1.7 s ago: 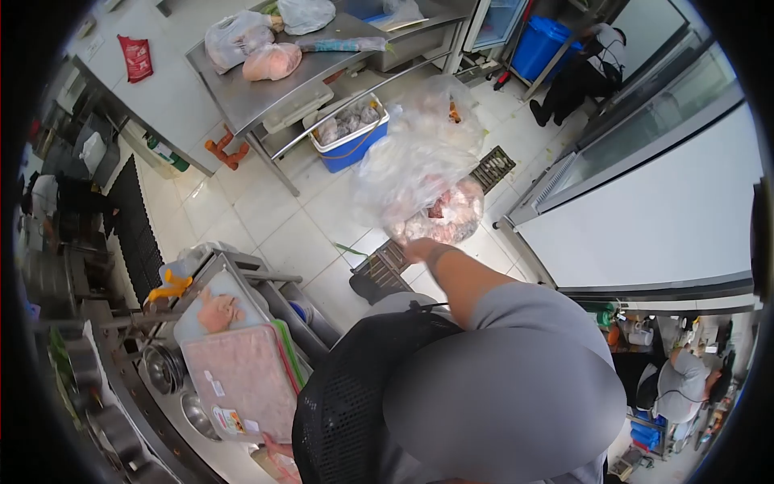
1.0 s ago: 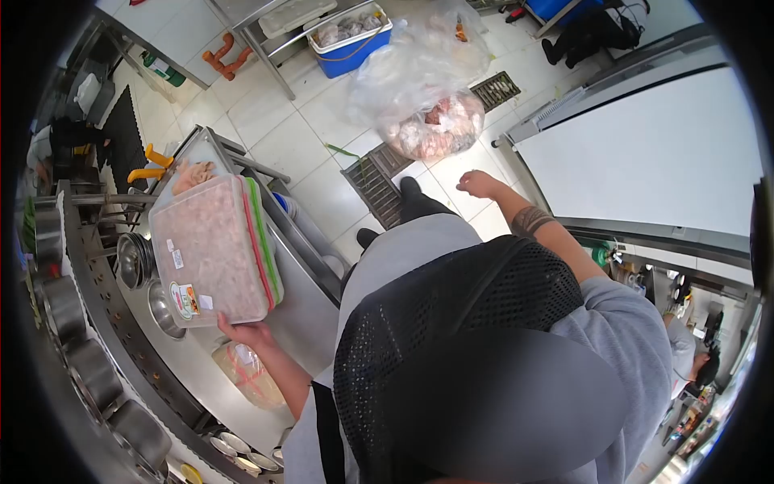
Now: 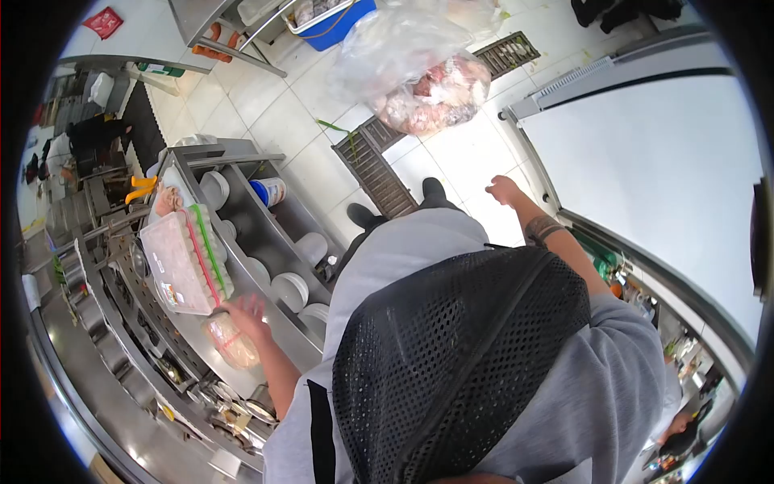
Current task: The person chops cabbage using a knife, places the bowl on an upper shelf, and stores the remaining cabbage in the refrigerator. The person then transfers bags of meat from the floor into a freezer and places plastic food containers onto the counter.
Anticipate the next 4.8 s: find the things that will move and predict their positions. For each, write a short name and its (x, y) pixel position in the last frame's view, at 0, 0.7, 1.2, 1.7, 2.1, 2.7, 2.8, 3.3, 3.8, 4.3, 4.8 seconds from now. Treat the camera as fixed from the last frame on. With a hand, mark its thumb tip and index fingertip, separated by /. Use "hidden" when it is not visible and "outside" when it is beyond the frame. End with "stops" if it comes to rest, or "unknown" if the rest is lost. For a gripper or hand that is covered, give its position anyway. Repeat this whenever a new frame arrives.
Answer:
stack of plastic meat containers: (184, 260) (184, 260) (184, 260) (184, 260) (182, 259) (185, 259) (185, 260) (183, 260) (190, 260) (195, 256) (193, 246)
left hand: (227, 301)/(233, 298) (328, 314)/(329, 317) (318, 291)/(319, 295) (206, 280)/(200, 275) (178, 280)/(168, 278) (178, 272)/(170, 274) (176, 271)/(169, 272) (169, 272)/(166, 275) (193, 305)/(198, 321) (202, 306)/(212, 297) (211, 302)/(216, 293)
right hand: (485, 189)/(490, 182) (472, 172)/(474, 167) (496, 191)/(488, 185) (412, 170)/(416, 163) (331, 170)/(341, 161) (301, 138)/(308, 130) (270, 129)/(281, 124) (297, 101)/(302, 97) (234, 111)/(240, 110) (169, 197)/(189, 201) (175, 218)/(186, 213)

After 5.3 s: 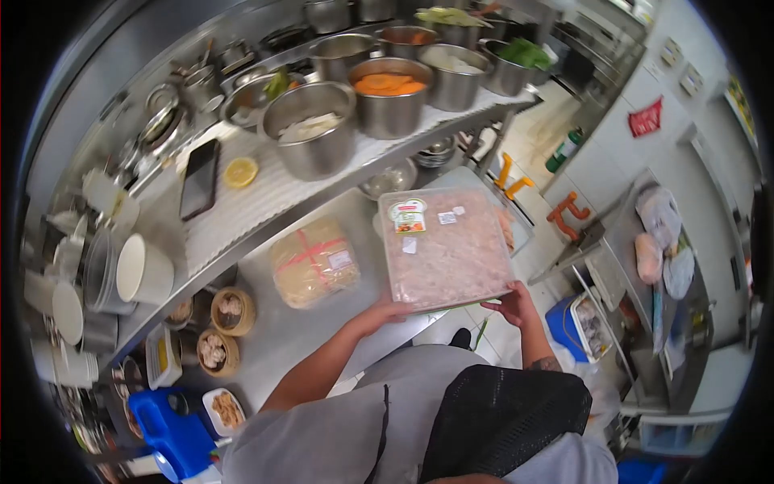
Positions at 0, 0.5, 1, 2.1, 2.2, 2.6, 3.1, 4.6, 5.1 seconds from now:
stack of plastic meat containers: (446, 247) (444, 246) (444, 248) (447, 249) (447, 250) (450, 254) (453, 256) (442, 266) (441, 267)
left hand: (409, 306)/(396, 279) (411, 308)/(392, 275) (411, 306)/(393, 275) (406, 307)/(403, 285) (404, 307)/(405, 289) (395, 306)/(400, 297) unknown
right hand: (508, 284)/(492, 275) (511, 284)/(495, 273) (512, 281)/(495, 275) (511, 281)/(495, 274) (510, 281)/(496, 276) (511, 281)/(496, 275) (510, 283)/(495, 277) (486, 283)/(478, 275) (486, 281)/(477, 271)

